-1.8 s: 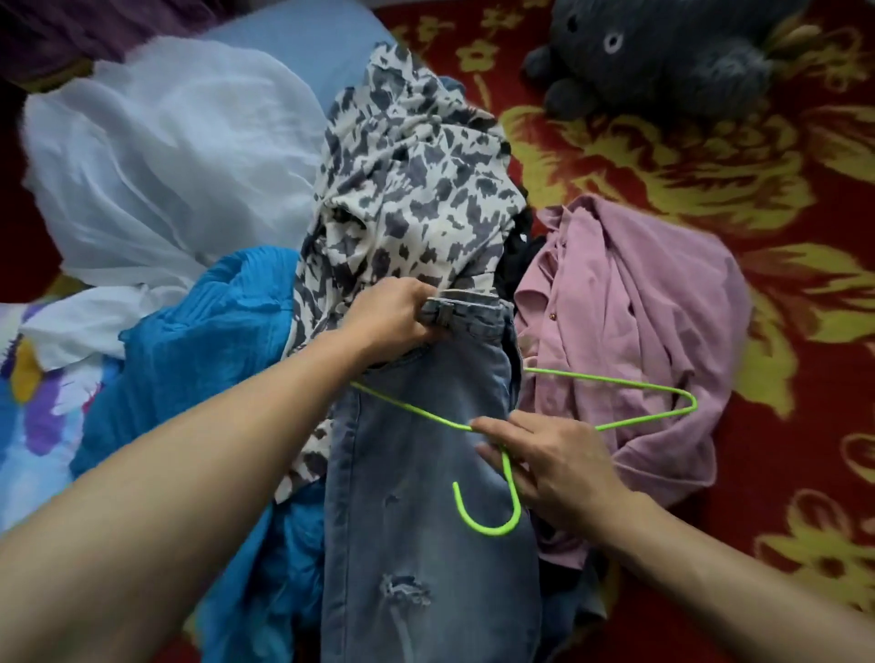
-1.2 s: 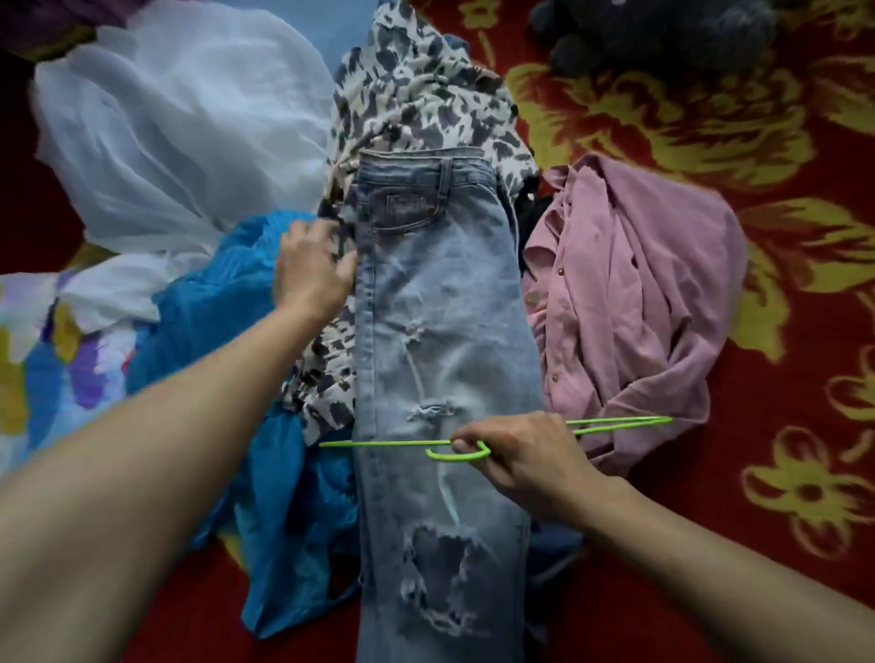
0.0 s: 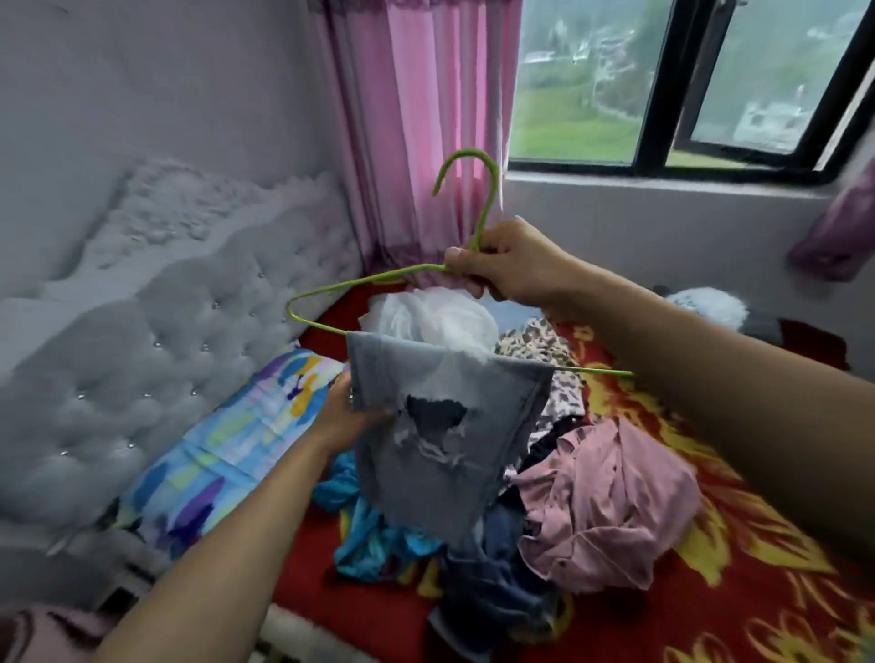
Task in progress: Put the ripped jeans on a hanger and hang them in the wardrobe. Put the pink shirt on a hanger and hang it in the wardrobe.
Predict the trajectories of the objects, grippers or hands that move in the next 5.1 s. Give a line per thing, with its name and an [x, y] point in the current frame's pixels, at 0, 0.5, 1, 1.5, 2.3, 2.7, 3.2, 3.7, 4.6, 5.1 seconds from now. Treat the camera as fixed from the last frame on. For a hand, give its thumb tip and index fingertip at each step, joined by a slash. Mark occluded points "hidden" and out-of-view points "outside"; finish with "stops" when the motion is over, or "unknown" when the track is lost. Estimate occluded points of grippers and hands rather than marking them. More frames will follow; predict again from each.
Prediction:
left hand: [400, 413]/[382, 379] outside unknown
right hand: [447, 253]/[472, 289] outside unknown

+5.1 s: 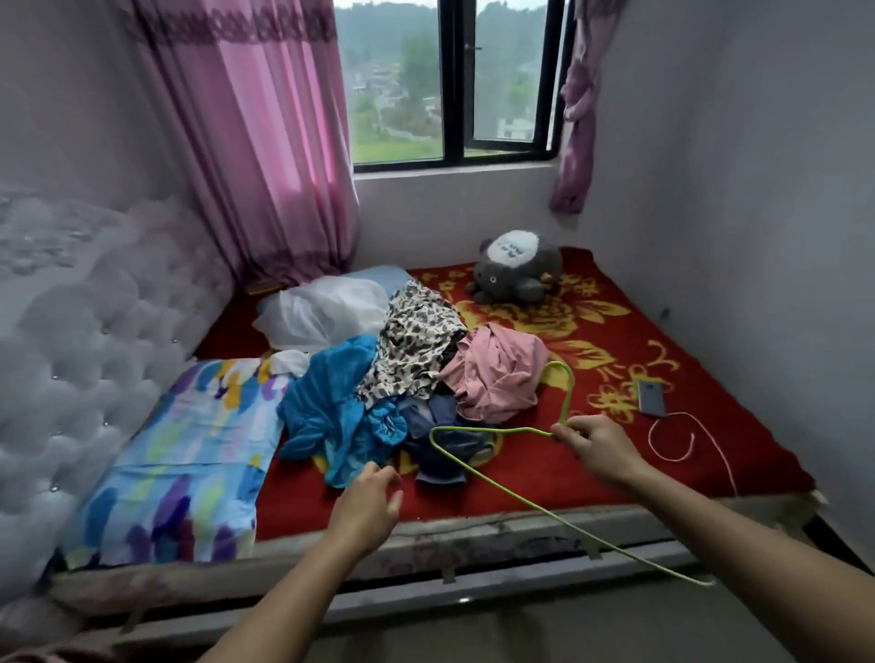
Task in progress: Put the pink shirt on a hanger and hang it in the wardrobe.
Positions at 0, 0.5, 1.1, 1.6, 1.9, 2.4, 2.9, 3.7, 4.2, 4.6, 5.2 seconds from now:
neon green hanger: [561, 472] [605, 403] [582, 405] [578, 423] stops
pink button-up shirt: [495, 369] [495, 369] [495, 369] [501, 361] [505, 344] [483, 323] [449, 343] [428, 412] [460, 372] [463, 404] [453, 433]
left hand: [403, 484]/[401, 480] [453, 424]/[452, 426] [505, 406]/[503, 408] [506, 396]/[505, 395] [499, 352]/[494, 359] [461, 298]/[456, 312] [386, 269]/[379, 267] [352, 288]/[336, 296] [396, 294]/[393, 301] [433, 356]/[425, 354] [447, 378]/[427, 375]
right hand: [552, 428]/[563, 453] [622, 380]/[616, 390] [597, 398]/[592, 399] [563, 411]/[561, 405] [510, 360]/[518, 359] [517, 299]/[512, 298] [519, 244]/[518, 241] [523, 285]/[525, 298] [499, 276]/[501, 281] [478, 370]/[474, 368] [588, 406]/[611, 414]

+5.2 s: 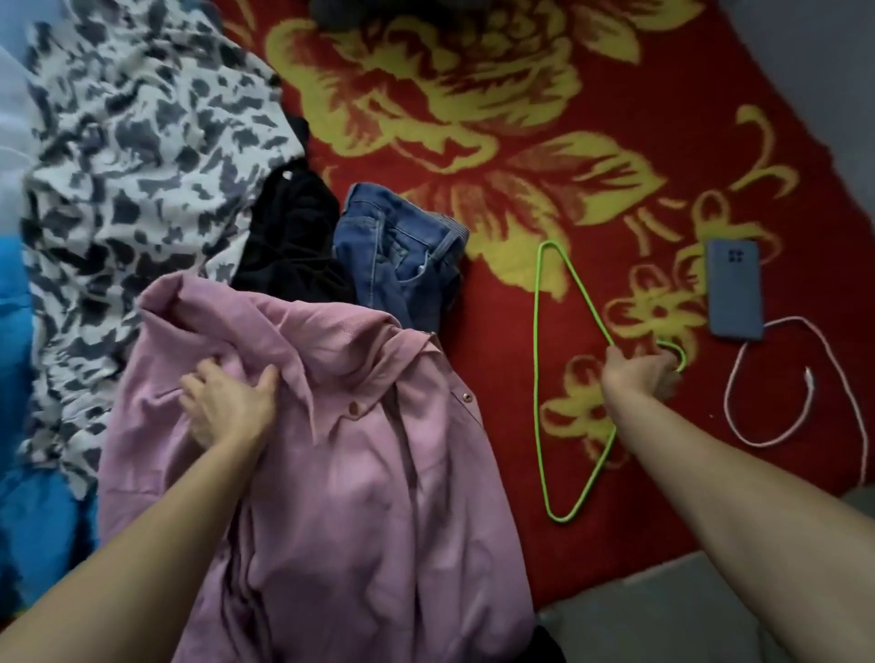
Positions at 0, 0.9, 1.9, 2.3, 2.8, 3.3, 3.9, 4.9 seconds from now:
neon green hanger: [585, 380] [317, 367] [223, 427] [171, 397] [175, 342] [155, 350] [163, 317] hidden
pink button-up shirt: [321, 492] [260, 528] [259, 536] [245, 529] [265, 504] [245, 500] [225, 487] hidden
left hand: [267, 366]/[211, 366] outside [167, 412]/[152, 373] [85, 391]/[99, 371] [120, 345]/[98, 322] [118, 503]/[136, 466] [73, 362]/[36, 332] unknown
right hand: [612, 349]/[657, 360] [240, 291]/[260, 323] [275, 383]/[288, 370] [393, 316]/[387, 305] [316, 391]/[320, 380] [198, 338]/[203, 319] [138, 279]/[158, 268] unknown

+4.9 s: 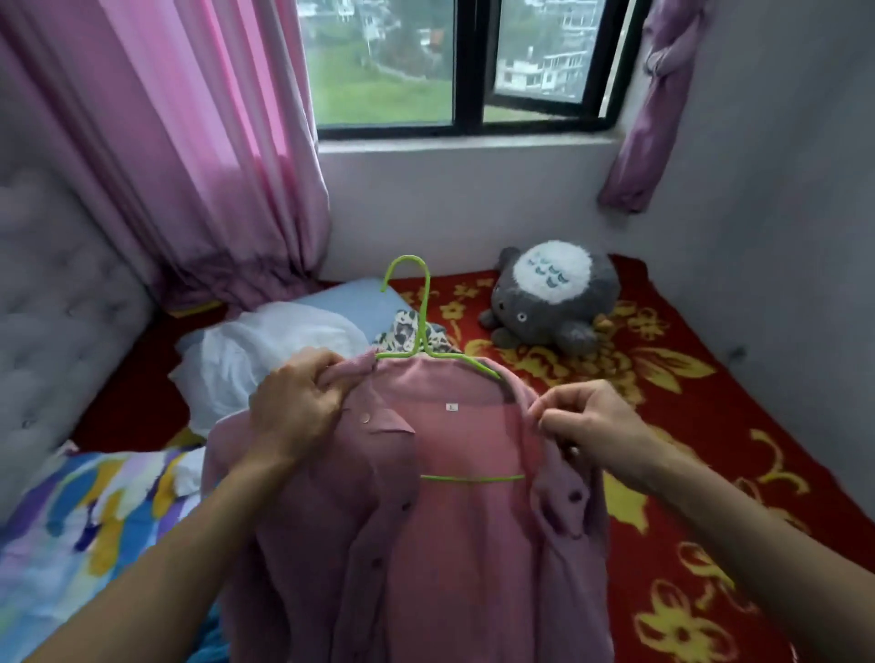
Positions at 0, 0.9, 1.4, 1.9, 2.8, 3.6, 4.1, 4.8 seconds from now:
pink button-up shirt: [431, 533] outside hidden hidden hidden hidden hidden hidden

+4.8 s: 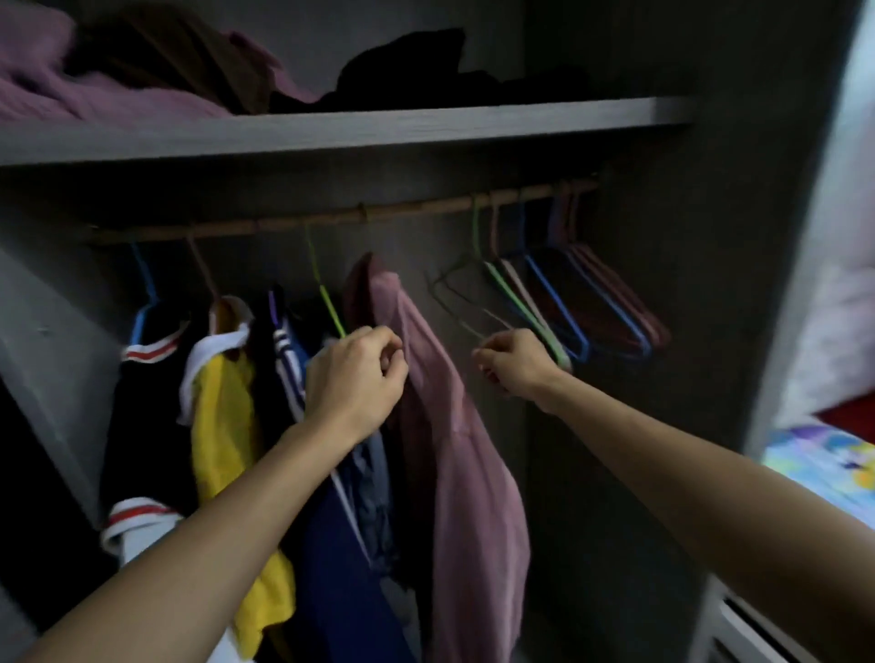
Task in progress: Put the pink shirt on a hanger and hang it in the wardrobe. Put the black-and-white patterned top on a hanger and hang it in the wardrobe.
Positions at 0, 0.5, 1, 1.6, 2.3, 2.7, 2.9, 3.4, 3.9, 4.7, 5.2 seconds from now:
light green hanger: [509, 298] [509, 298] [509, 298] [521, 294] [619, 299] [764, 571] outside outside outside outside outside
left hand: [402, 350]/[402, 347] [755, 400]/[744, 400] [686, 318]/[665, 288] [529, 291]/[537, 308] [637, 320]/[647, 331] [826, 627]/[832, 652] outside outside outside outside outside
right hand: [474, 353]/[477, 366] outside outside [808, 413]/[801, 424] outside outside outside outside outside unknown

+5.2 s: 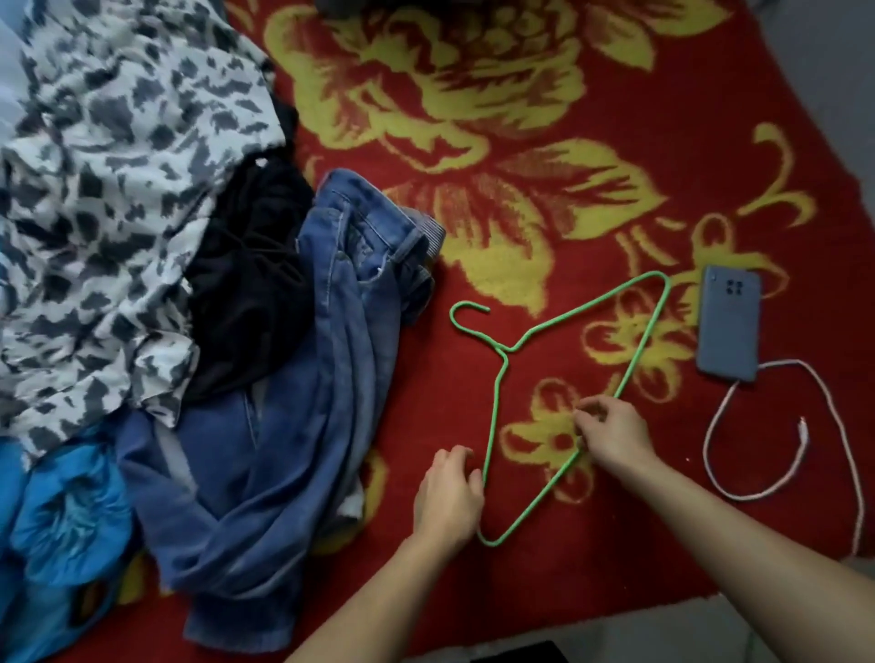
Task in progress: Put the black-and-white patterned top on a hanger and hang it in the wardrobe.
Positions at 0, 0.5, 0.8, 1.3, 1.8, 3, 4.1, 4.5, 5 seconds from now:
black-and-white patterned top: [123, 219] [123, 219] [148, 204] [104, 238] [26, 311] hidden [203, 518] [296, 446] [317, 440]
left hand: [475, 465]/[472, 451] [130, 394]/[117, 371] [103, 407]/[88, 355] outside outside unknown
right hand: [570, 416]/[572, 415] [272, 324]/[275, 309] [140, 360]/[130, 312] [115, 393]/[182, 411] [117, 542]/[79, 558] unknown

